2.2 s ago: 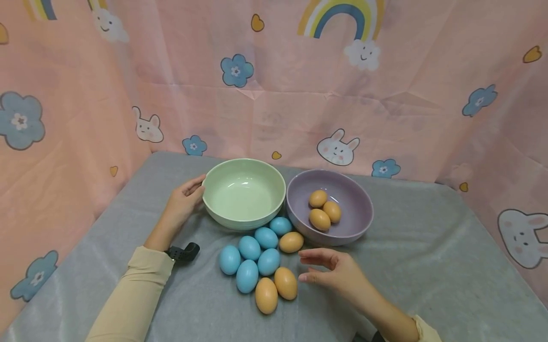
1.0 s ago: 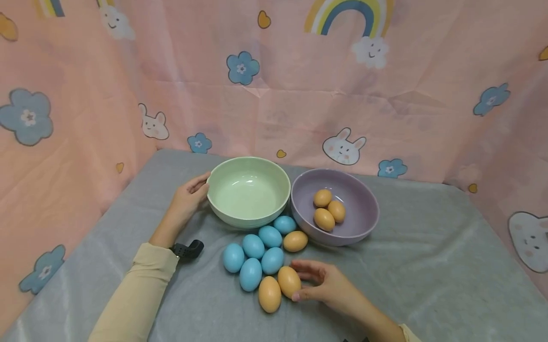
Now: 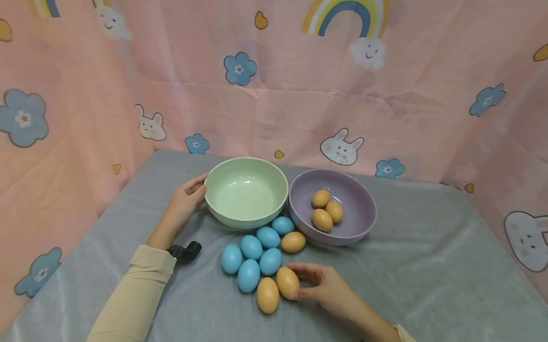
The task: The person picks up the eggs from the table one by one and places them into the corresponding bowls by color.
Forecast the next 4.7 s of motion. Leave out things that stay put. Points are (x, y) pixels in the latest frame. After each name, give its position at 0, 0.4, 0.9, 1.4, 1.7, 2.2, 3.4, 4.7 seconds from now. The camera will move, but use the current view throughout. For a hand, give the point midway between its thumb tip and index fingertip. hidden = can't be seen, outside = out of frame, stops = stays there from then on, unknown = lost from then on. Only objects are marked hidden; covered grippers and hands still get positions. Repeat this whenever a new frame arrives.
orange egg: (288, 282) (290, 280) (304, 264) (313, 239) (316, 220) (315, 204) (310, 203) (313, 209)
right hand: (294, 277) (298, 274) (312, 257) (323, 234) (325, 215) (324, 200) (318, 200) (319, 217)

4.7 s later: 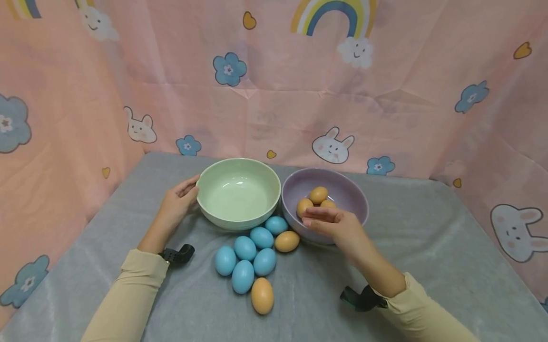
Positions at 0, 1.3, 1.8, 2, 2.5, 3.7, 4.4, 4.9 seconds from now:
right hand: (312, 216) (301, 251) (302, 248) (301, 247) (299, 246) stops

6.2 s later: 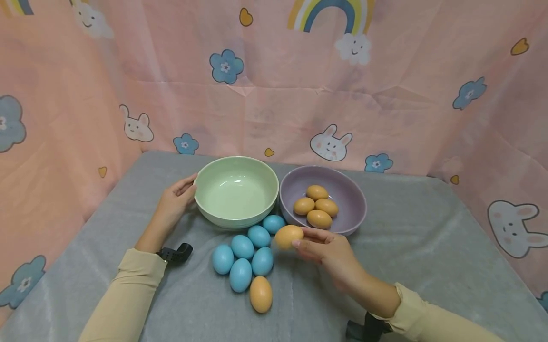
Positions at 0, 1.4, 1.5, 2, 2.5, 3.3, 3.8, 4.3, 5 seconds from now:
orange egg: (289, 237) (313, 174) (314, 174) (313, 177) (309, 181) (304, 182) (300, 187) (298, 192) (299, 197)
right hand: (304, 233) (327, 172) (327, 171) (327, 174) (323, 177) (317, 180) (313, 184) (309, 190) (312, 193)

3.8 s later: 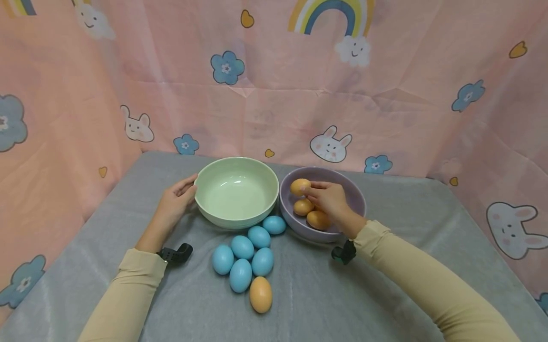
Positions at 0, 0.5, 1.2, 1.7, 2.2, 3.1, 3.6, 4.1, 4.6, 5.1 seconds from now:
orange egg: (301, 187) (298, 192) (299, 198) (301, 202) stops
right hand: (313, 185) (309, 191) (312, 194) (315, 200) (306, 220) (284, 262) (279, 276) (275, 281) (272, 284) (268, 288)

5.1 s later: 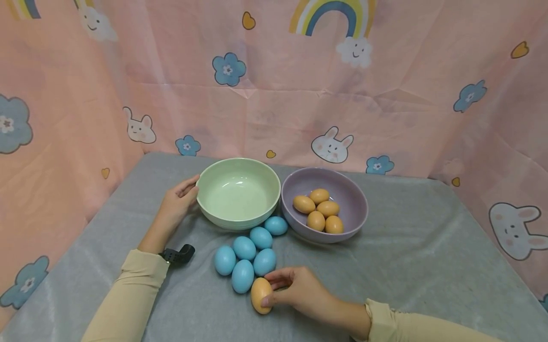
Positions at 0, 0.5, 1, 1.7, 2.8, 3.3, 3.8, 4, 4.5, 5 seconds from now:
orange egg: (262, 295) (261, 297) (263, 285) (287, 228) (309, 205) (306, 208) (304, 212) stops
right hand: (270, 288) (269, 291) (272, 277) (296, 220) (318, 199) (314, 203) (313, 209) (313, 214) (312, 214) (312, 205)

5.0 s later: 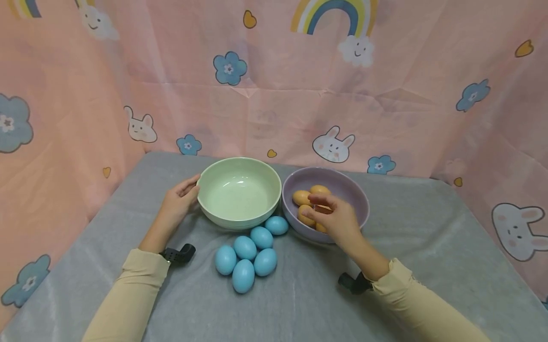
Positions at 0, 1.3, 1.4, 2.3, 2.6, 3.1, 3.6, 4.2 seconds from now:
right hand: (313, 205) (286, 248) (286, 249) (285, 258) (285, 260) (280, 262) (277, 252) (275, 259)

